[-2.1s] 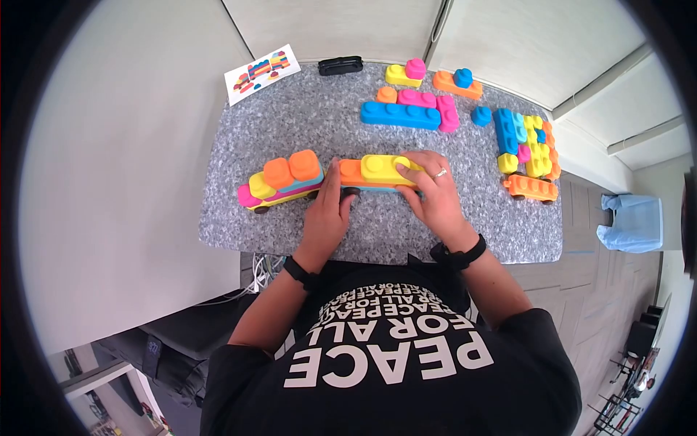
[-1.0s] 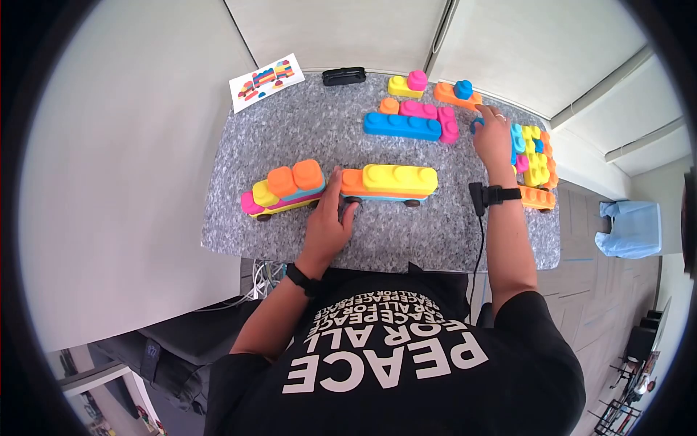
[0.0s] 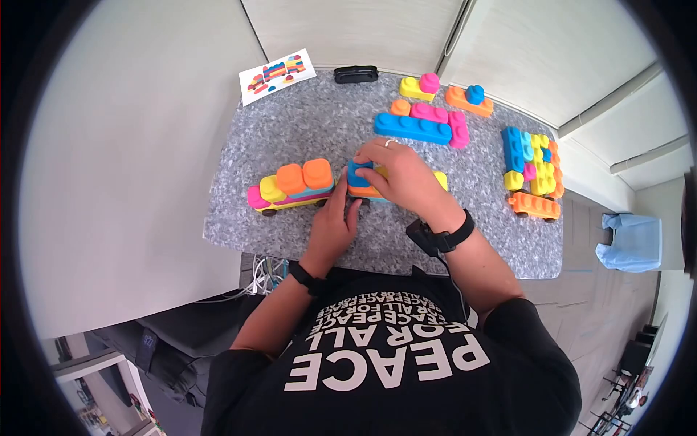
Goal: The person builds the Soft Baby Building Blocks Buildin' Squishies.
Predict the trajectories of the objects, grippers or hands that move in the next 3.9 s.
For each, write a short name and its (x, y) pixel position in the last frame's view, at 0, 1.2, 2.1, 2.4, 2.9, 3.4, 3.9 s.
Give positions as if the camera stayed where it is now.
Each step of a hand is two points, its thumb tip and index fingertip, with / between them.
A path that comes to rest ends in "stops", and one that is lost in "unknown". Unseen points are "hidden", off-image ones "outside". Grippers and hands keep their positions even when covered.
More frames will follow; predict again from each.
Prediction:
pink two-stud block: (458, 129) (458, 129) (459, 128) (462, 129) (374, 158) (375, 165) (375, 166)
right hand: (363, 174)/(360, 161) (360, 189)/(348, 161) (462, 134)/(467, 123) (468, 136)/(470, 123) (400, 163)/(383, 153) (382, 182)/(379, 166) (437, 118)/(435, 104)

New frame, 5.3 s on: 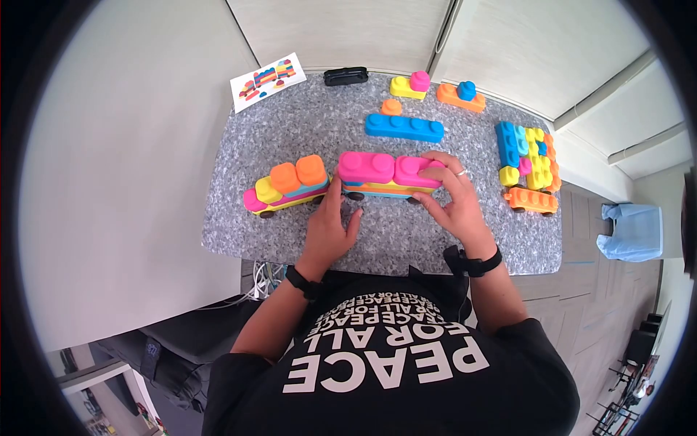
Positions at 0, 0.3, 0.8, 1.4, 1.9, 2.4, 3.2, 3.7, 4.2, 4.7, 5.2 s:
pink two-stud block: (419, 171) (417, 170) (419, 186) (419, 186) (419, 186) (419, 186) (419, 186) (419, 186) (419, 186) hidden hidden
long blue four-stud block: (404, 128) (404, 128) (404, 127) (407, 140) (391, 154) (392, 153) (391, 162) (385, 161) stops
small orange block: (391, 107) (391, 107) (391, 107) (391, 107) (391, 107) (391, 107) (391, 107) (391, 107) (412, 95) (352, 144) (349, 144)
left hand: (358, 213)/(335, 174) (357, 213)/(333, 174) (357, 212)/(333, 172) (357, 211)/(331, 169) (351, 208)/(346, 182) (362, 181)/(363, 141) (365, 178)/(361, 140) (353, 187)/(352, 149) (345, 183)/(340, 150) (359, 180)/(355, 149) (357, 182)/(356, 143)
right hand: (417, 195)/(423, 174) (418, 188)/(420, 168) (428, 140)/(423, 116) (443, 156)/(434, 126) (425, 184)/(415, 144) (419, 179)/(421, 150) (412, 179)/(422, 141) (408, 131)/(404, 102) (414, 103)/(415, 87) (361, 161)/(351, 130) (389, 168)/(387, 114)

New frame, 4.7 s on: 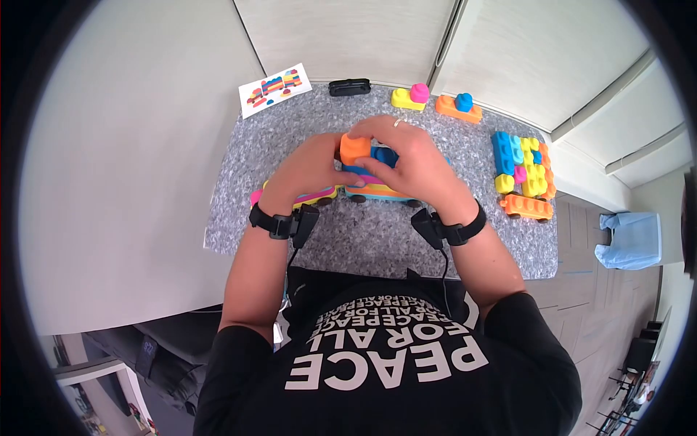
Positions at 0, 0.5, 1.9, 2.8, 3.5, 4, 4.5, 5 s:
long blue four-stud block: (384, 159) (384, 159) (398, 141) (382, 146) (385, 163) (347, 168) stops
small orange block: (355, 148) (352, 150) (321, 127) (305, 124) (313, 126) (310, 133) stops
train car with light blue wheeled base: (381, 195) (381, 195) (399, 172) (369, 178) (378, 191) (347, 195) stops
block train engine with yellow wheeled base: (301, 197) (301, 197) (279, 184) (267, 179) (269, 180) (276, 180) stops
orange wheeled base: (527, 207) (527, 207) (526, 208) (448, 185) (441, 195) (443, 214) (451, 221) (451, 221)
left hand: (361, 184)/(358, 155) (359, 185)/(358, 149) (399, 167)/(419, 118) (371, 169)/(395, 133) (374, 178)/(392, 156) (393, 233)/(414, 213) (396, 247)/(394, 201) (402, 237)/(397, 199)
right hand: (363, 163)/(355, 135) (389, 171)/(388, 121) (527, 219)/(526, 201) (432, 198)/(429, 179) (432, 210)/(427, 189) (424, 233)/(422, 209) (516, 168)/(524, 160) (507, 159)/(514, 153)

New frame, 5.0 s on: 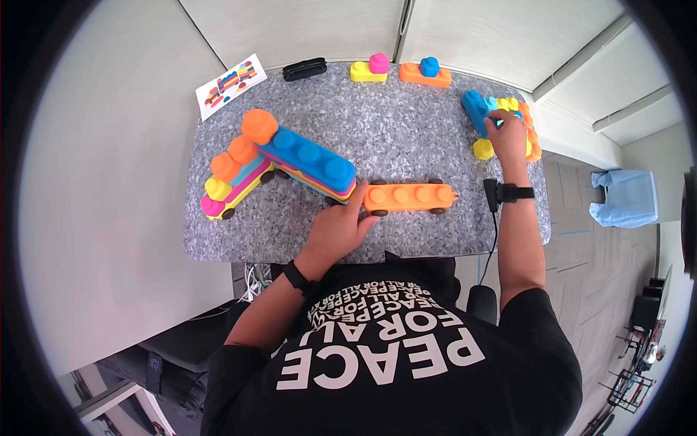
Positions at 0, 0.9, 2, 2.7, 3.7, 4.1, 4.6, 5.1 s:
blue three-stud block: (477, 112) (405, 191) stops
small yellow block: (482, 148) (482, 148) (482, 148) (483, 148) (447, 195) stops
left hand: (375, 218)/(364, 179) (373, 222)/(369, 176) (374, 220)/(379, 182) (372, 219)/(379, 183) (374, 220)/(379, 183) (373, 220)/(379, 184) (374, 221)/(376, 181) (372, 221)/(372, 179)
right hand: (483, 122)/(490, 115) (427, 204)/(424, 181) (422, 213)/(421, 177) (484, 160)/(483, 139) (445, 211)/(442, 185) (441, 211)/(438, 180) (440, 209)/(436, 179) (440, 208)/(440, 175)

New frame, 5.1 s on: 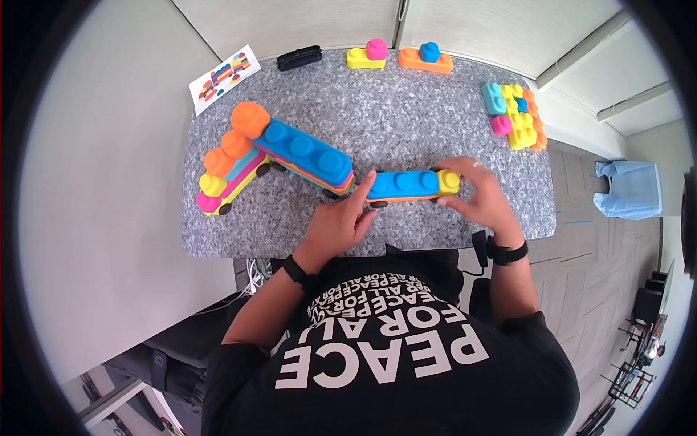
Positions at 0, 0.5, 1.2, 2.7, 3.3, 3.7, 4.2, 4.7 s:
orange two-stud block: (539, 135) (539, 134) (549, 130) (444, 181) stops
orange two-stud block: (531, 104) (531, 104) (531, 104) (531, 104) (538, 102) (460, 129) (387, 178) (388, 183)
right hand: (442, 199)/(441, 165) (537, 128)/(542, 117) (561, 139)/(558, 128) (523, 131)/(531, 116) (540, 104)/(545, 104) (473, 153)/(479, 131) (403, 193)/(400, 178) (399, 199)/(398, 185)

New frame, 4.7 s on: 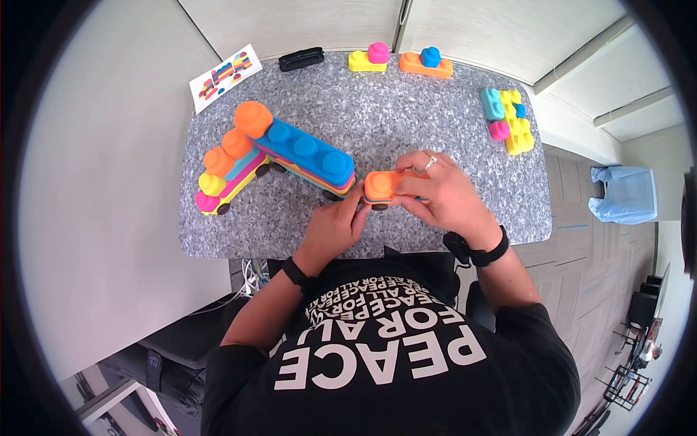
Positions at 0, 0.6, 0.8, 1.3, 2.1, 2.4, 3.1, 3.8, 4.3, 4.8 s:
yellow two-stud block: (526, 135) (526, 135) (526, 135) (528, 137) (529, 139) (515, 117) (395, 179) stops
right hand: (399, 201)/(399, 188) (400, 200)/(395, 173) (399, 200)/(393, 170) (508, 109)/(514, 96) (537, 137)/(537, 133) (530, 120)/(528, 107) (398, 191)/(402, 176) (431, 166)/(437, 129) (513, 95)/(508, 90) (512, 93)/(523, 78)

